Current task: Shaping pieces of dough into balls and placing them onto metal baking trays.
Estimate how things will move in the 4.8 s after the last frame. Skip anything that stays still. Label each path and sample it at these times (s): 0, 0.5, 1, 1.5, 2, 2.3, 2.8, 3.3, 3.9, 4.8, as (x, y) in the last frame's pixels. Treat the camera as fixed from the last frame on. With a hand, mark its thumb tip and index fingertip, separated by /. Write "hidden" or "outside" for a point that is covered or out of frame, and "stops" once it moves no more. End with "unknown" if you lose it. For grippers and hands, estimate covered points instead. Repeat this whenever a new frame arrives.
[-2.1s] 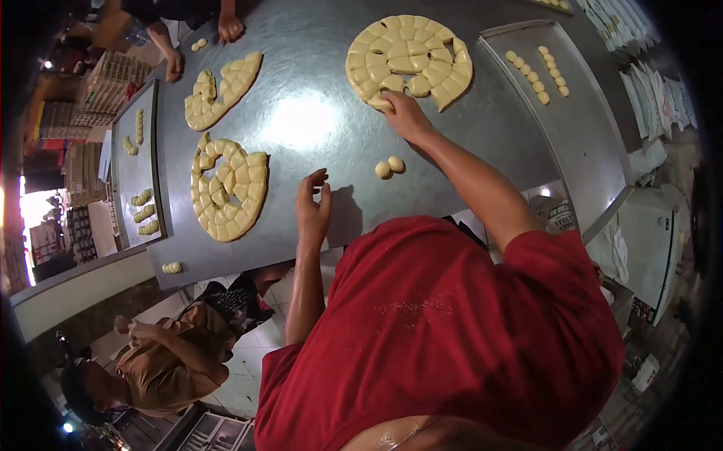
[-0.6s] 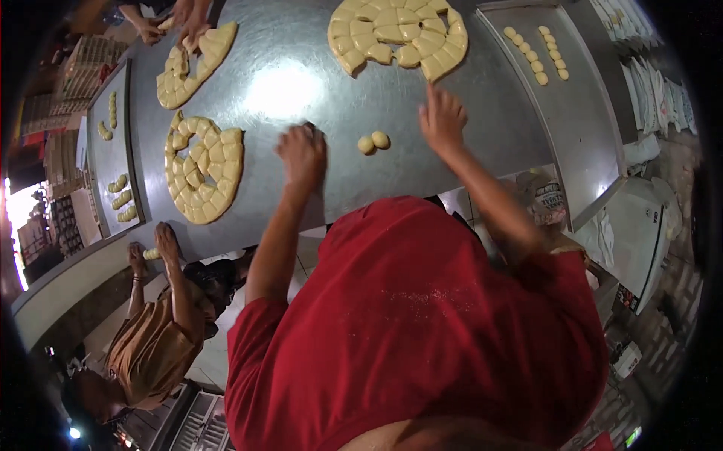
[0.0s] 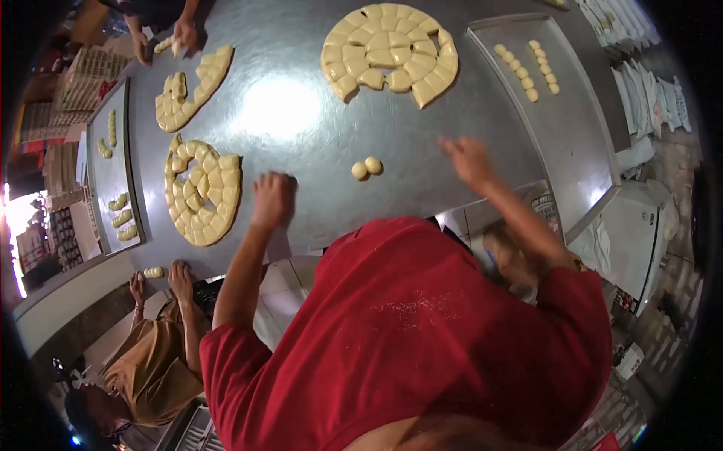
row of dough balls: (366, 168) (366, 168) (366, 168) (366, 168) (366, 168) (366, 168) (366, 168) (366, 168) (366, 168) (482, 110)
dough piece: hidden (442, 152) (387, 160) (387, 160) (387, 160) (387, 160) (387, 160) (387, 160) (387, 160) hidden
dough ball: hidden (300, 188) (349, 178) (349, 178) (349, 178) (349, 178) (349, 178) (349, 178) (349, 178) hidden
dough piece: (345, 87) (345, 87) (345, 87) (313, 150) (362, 186) hidden hidden hidden (284, 200) hidden
left hand: (292, 185)/(291, 176) (307, 195)/(294, 177) (345, 122)/(334, 97) (305, 164)/(301, 153) (350, 186)/(343, 164) (374, 181)/(368, 171) (282, 184)/(271, 167) (280, 162)/(274, 157) (291, 198)/(281, 184) (463, 116)/(469, 81)
right hand: (452, 144)/(442, 126) (438, 162)/(438, 129) (413, 154)/(419, 123) (416, 150)/(419, 126) (354, 179)/(348, 141) (370, 175)/(364, 158) (450, 159)/(449, 139) (445, 122)/(441, 100) (443, 165)/(444, 141) (493, 127)/(493, 109)

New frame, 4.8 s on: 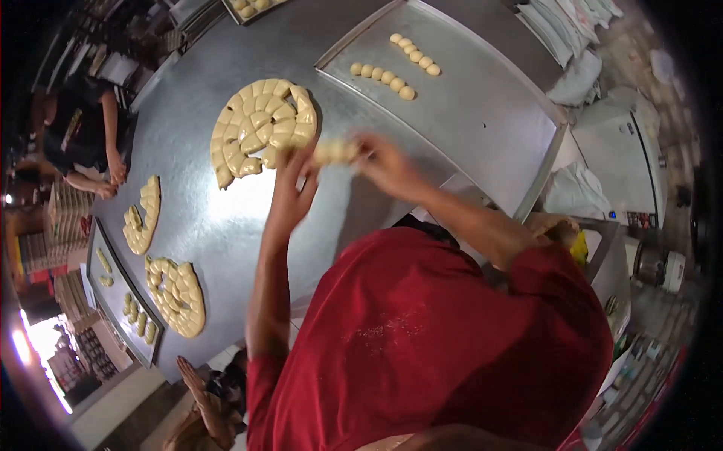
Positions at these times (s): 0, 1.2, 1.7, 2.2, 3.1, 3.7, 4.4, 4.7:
row of dough balls: (332, 152) (440, 38) stops
dough piece: hidden (326, 220) hidden hidden hidden (278, 230) hidden hidden
dough piece: hidden hidden hidden hidden hidden hidden (245, 225) (317, 230)
left hand: (315, 169)/(302, 136) (322, 234)/(314, 212) (262, 267)/(250, 268) (253, 295)/(243, 291) (228, 272)/(221, 268) (274, 244)/(259, 225) (248, 224)/(245, 220) (312, 239)/(316, 223)
right hand: (353, 160)/(348, 142) (331, 219)/(303, 196) (244, 276)/(250, 271) (307, 204)/(287, 196) (295, 173)/(286, 168) (290, 232)/(269, 212) (295, 205)/(290, 185) (307, 240)/(319, 221)

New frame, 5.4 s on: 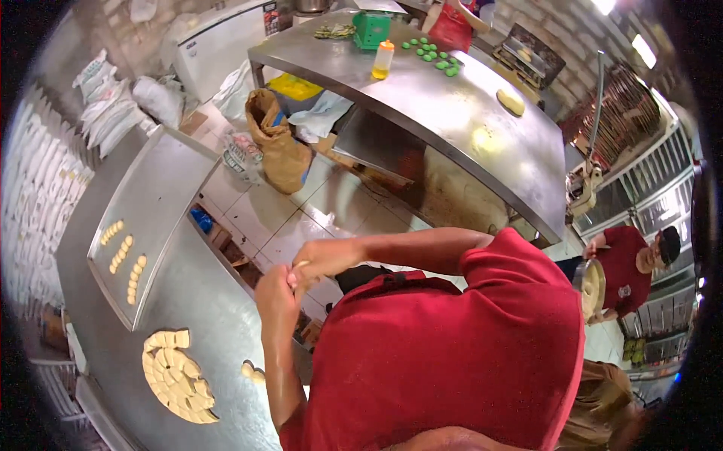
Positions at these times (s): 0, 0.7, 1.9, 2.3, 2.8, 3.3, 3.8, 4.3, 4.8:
dough piece: (298, 271) hidden (224, 323) (239, 360) stops
dough ball: hidden hidden (313, 419) (270, 381) stops
dough piece: hidden hidden (203, 416) (203, 416) (244, 411) (221, 363) (203, 309) (211, 329) (221, 350)
left hand: (296, 272)/(285, 273) (278, 406)/(263, 410) (315, 406)/(308, 419) (260, 390)/(246, 404) (255, 405)/(255, 409) (237, 364)/(238, 373) (327, 386)/(322, 400) (328, 410)/(331, 414) (299, 380)/(293, 397)
right hand: (289, 279)/(303, 284) (247, 331)/(232, 331) (233, 319)/(212, 333) (239, 333)/(211, 341) (228, 326)/(207, 333) (233, 368)/(241, 367) (206, 309)/(199, 318) (202, 324)/(200, 329) (231, 336)/(217, 356)

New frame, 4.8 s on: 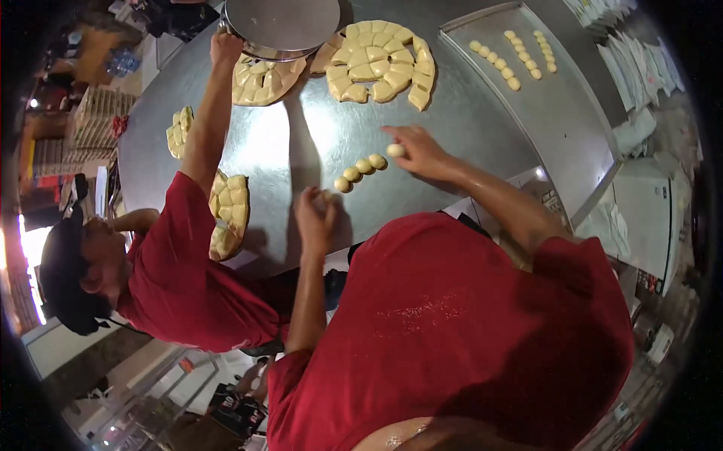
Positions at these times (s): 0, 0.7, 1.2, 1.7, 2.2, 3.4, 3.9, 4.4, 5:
row of dough balls: (359, 171) (456, 121) (552, 111) stops
dough piece: hidden hidden (415, 97) (430, 136) (404, 176) hidden (437, 168) hidden hidden
dough piece: hidden hidden hidden hidden hidden (378, 92) (378, 92) (378, 92) (345, 181)
left hand: (330, 206)/(314, 191) (435, 126)/(445, 94) (425, 112)/(423, 92) (430, 142)/(423, 124) (406, 186)/(397, 166) (305, 192)/(299, 190) (307, 213)/(298, 204) (342, 207)/(330, 185) (348, 190)/(335, 169)
right hand: (404, 158)/(388, 131) (468, 138)/(469, 118) (522, 136)/(526, 125) (450, 140)/(442, 118) (401, 163)/(386, 145) (421, 137)/(418, 120) (432, 166)/(429, 140) (371, 142)/(362, 106) (344, 181)/(332, 145)

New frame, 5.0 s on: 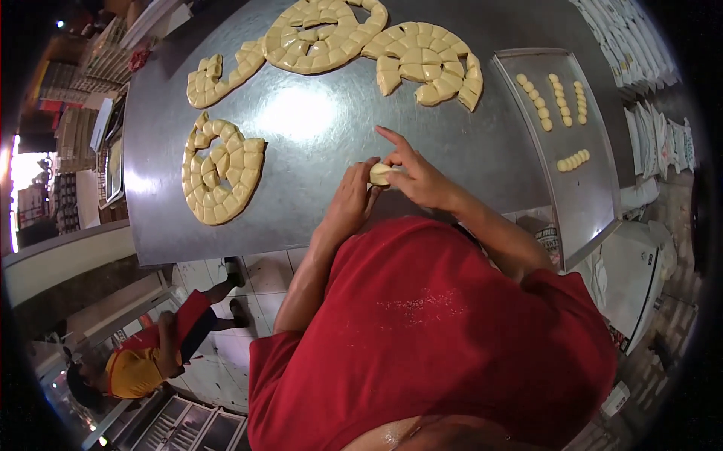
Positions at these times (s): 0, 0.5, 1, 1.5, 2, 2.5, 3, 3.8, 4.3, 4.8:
dough piece: (381, 174) (412, 206) (432, 192) (448, 181) (461, 171) (408, 174) stops
dough piece: hidden hidden hidden (468, 99) (468, 99) (468, 99) (435, 181) (473, 166) hidden hidden
left hand: (376, 183)/(370, 159) (379, 210)/(371, 209) (339, 201)/(333, 191) (299, 189)/(295, 182) (320, 207)/(309, 186) (330, 203)/(319, 184) (401, 193)/(403, 167) (332, 207)/(326, 204) (335, 190)/(328, 178) (300, 207)/(299, 201)
right hand: (380, 173)/(376, 133) (421, 200)/(419, 207) (430, 184)/(424, 168) (466, 163)/(461, 151) (458, 179)/(463, 153) (474, 106)/(481, 109) (438, 178)/(446, 168) (452, 162)/(448, 169) (427, 158)/(420, 141) (460, 163)/(453, 146)

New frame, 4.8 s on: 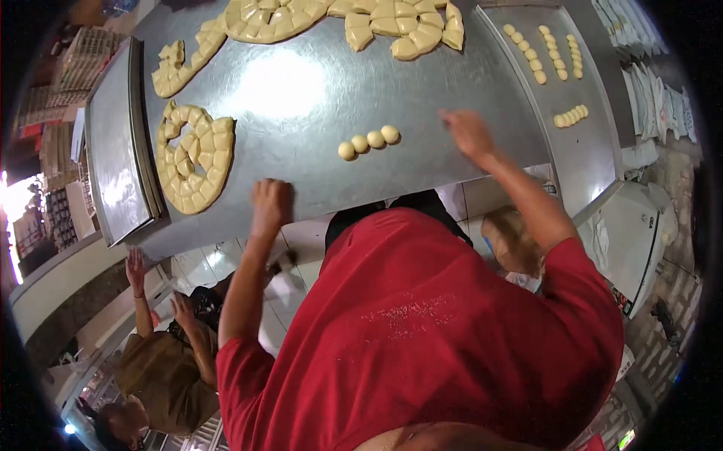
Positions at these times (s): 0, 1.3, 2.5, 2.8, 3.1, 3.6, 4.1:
row of dough balls: (368, 142) (421, 109) (590, 145) stops
dough piece: hidden hidden (406, 48) (401, 41) (394, 74) (458, 123) (490, 152)
left hand: (279, 181)/(277, 175) (426, 128)/(432, 104) (634, 339)/(616, 336) (407, 288)/(428, 234) (429, 200)/(423, 200) (455, 139)/(451, 107) (480, 155)/(469, 143)
right hand: (449, 118)/(439, 101) (452, 127)/(444, 104) (447, 93)/(446, 69) (403, 59)/(396, 45) (395, 72)/(391, 68) (469, 111)/(453, 108) (481, 143)/(475, 163)

